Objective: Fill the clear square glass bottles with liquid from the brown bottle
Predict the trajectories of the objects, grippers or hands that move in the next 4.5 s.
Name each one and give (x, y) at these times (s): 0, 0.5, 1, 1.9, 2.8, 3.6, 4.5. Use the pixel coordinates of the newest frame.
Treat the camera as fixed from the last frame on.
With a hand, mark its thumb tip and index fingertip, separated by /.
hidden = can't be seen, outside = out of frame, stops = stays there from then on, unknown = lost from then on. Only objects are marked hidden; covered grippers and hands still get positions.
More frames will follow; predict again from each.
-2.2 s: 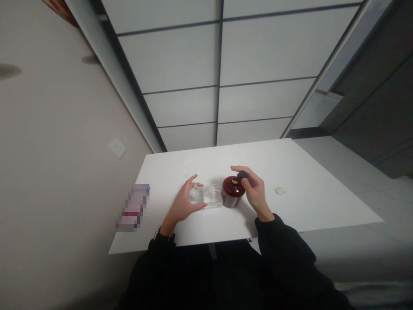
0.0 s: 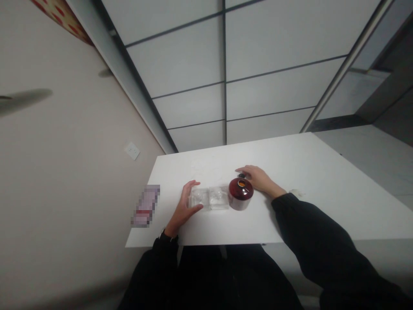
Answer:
white pump dispenser top: (195, 190) (188, 183) (187, 181) (194, 164) (199, 166) stops
left hand: (205, 204)/(197, 185) (194, 187)/(184, 179) (194, 186)/(186, 178) (196, 161)/(194, 158) (224, 205)/(222, 188) (222, 197)/(220, 190) (221, 210)/(215, 173)

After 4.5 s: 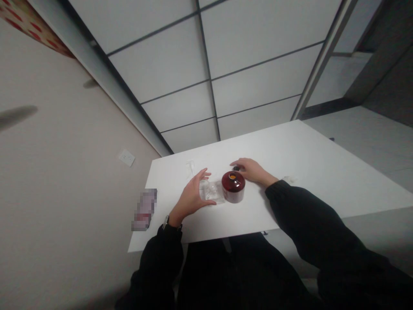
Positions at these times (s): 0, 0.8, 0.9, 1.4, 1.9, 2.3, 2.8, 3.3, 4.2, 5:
brown round bottle: (233, 187) (233, 187) (233, 187) (233, 187) (233, 187) (233, 187) (233, 187) (233, 187) (233, 187) (225, 216)
clear square glass bottle: (196, 196) (196, 196) (196, 196) (196, 196) (196, 196) (196, 196) (196, 196) (196, 196) (196, 197) (191, 209)
white pump dispenser top: (209, 185) (210, 185) (210, 185) (211, 184) (207, 179) (205, 177) (205, 176) (197, 154) (202, 165) (202, 165)
left hand: (217, 205)/(207, 170) (218, 200)/(216, 171) (218, 200)/(217, 170) (213, 191)/(218, 171) (213, 185)/(211, 173) (209, 181)/(210, 173) (210, 179)/(212, 171) (199, 155)/(198, 147) (202, 210)/(189, 182) (196, 221)/(186, 198)
right hand: (232, 171)/(230, 167) (231, 171)/(230, 167) (231, 171)/(230, 166) (232, 171)/(230, 167) (231, 171)/(230, 166) (231, 171)/(230, 166) (232, 171)/(230, 167) (232, 171)/(230, 167) (240, 175)/(236, 163) (220, 231)/(222, 199)

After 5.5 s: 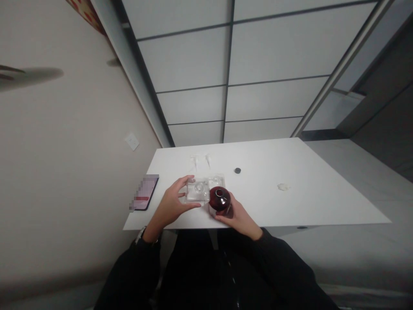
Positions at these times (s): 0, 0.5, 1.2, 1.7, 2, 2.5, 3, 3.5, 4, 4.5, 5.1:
left hand: (202, 204)/(193, 178) (200, 204)/(196, 173) (203, 203)/(203, 174) (202, 203)/(205, 174) (203, 202)/(206, 173) (203, 202)/(208, 175) (202, 201)/(209, 175) (202, 200)/(209, 174) (200, 199)/(209, 174) (200, 195)/(211, 173) (199, 193)/(212, 173)
right hand: (213, 217)/(217, 190) (214, 217)/(220, 184) stops

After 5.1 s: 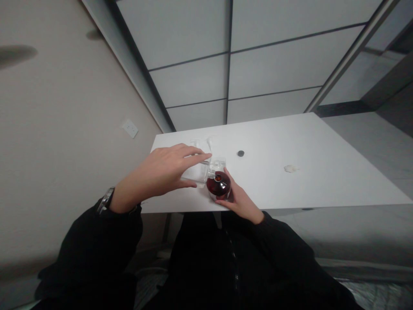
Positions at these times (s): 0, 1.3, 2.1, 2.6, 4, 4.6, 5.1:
clear square glass bottle: (196, 171) (200, 171) (202, 170) (204, 171) (214, 168) (219, 170) (208, 169)
left hand: (196, 178)/(209, 156) (196, 179)/(209, 160) (197, 179)/(212, 164) (198, 179)/(215, 166) (207, 181)/(225, 172) (218, 183)/(229, 174) (205, 182)/(223, 170)

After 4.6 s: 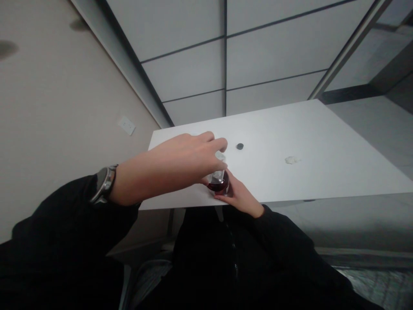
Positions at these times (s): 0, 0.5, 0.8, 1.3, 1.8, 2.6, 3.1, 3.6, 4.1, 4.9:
clear square glass bottle: (216, 166) (204, 166) (191, 168) (188, 178) (186, 175) (197, 167) (198, 165) (202, 165) (206, 164) (211, 164)
left hand: (215, 180)/(226, 170) (201, 179)/(220, 166) (196, 180)/(206, 161) (181, 185)/(188, 168) (176, 184)/(179, 163) (200, 184)/(190, 148) (203, 184)/(198, 145) (207, 182)/(208, 144) (210, 179)/(213, 145) (212, 173)/(221, 146)
right hand: (213, 198)/(219, 163) (213, 198)/(219, 162) (213, 198)/(217, 164) (213, 198)/(217, 166) (213, 197)/(218, 167) (213, 197)/(216, 167) (213, 198)/(217, 167) (213, 198)/(217, 167) (213, 198)/(217, 168) (212, 198)/(214, 170)

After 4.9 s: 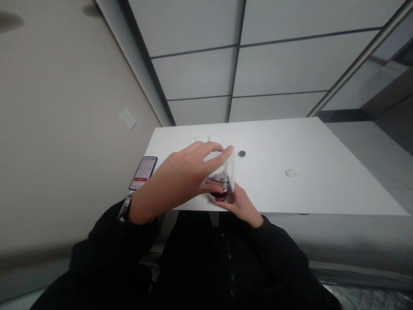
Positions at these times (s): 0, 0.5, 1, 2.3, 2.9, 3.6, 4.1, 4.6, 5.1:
brown round bottle: (221, 190) (221, 191) (222, 191) (220, 191) (220, 188) (233, 189) (257, 189) (256, 188) (234, 185)
clear square glass bottle: (219, 169) (223, 169) (226, 169) (218, 169) (193, 172) (189, 171) stops
clear square glass bottle: (215, 167) (215, 167) (215, 167) (215, 167) (215, 167) (215, 167) (226, 175) (225, 186) (209, 186)
left hand: (219, 178)/(232, 152) (221, 178)/(237, 154) (221, 178)/(237, 153) (218, 185)/(228, 149) (190, 183)/(183, 166) (208, 178)/(202, 149) (224, 185)/(228, 164) (227, 196)/(217, 175) (209, 199)/(200, 169)
right hand: (212, 203)/(216, 174) (212, 203)/(215, 176) (212, 203)/(214, 176) (213, 202)/(217, 173) (213, 202)/(219, 173) (225, 202)/(233, 177) (246, 199)/(257, 178) (247, 199)/(262, 177) (226, 199)/(235, 176)

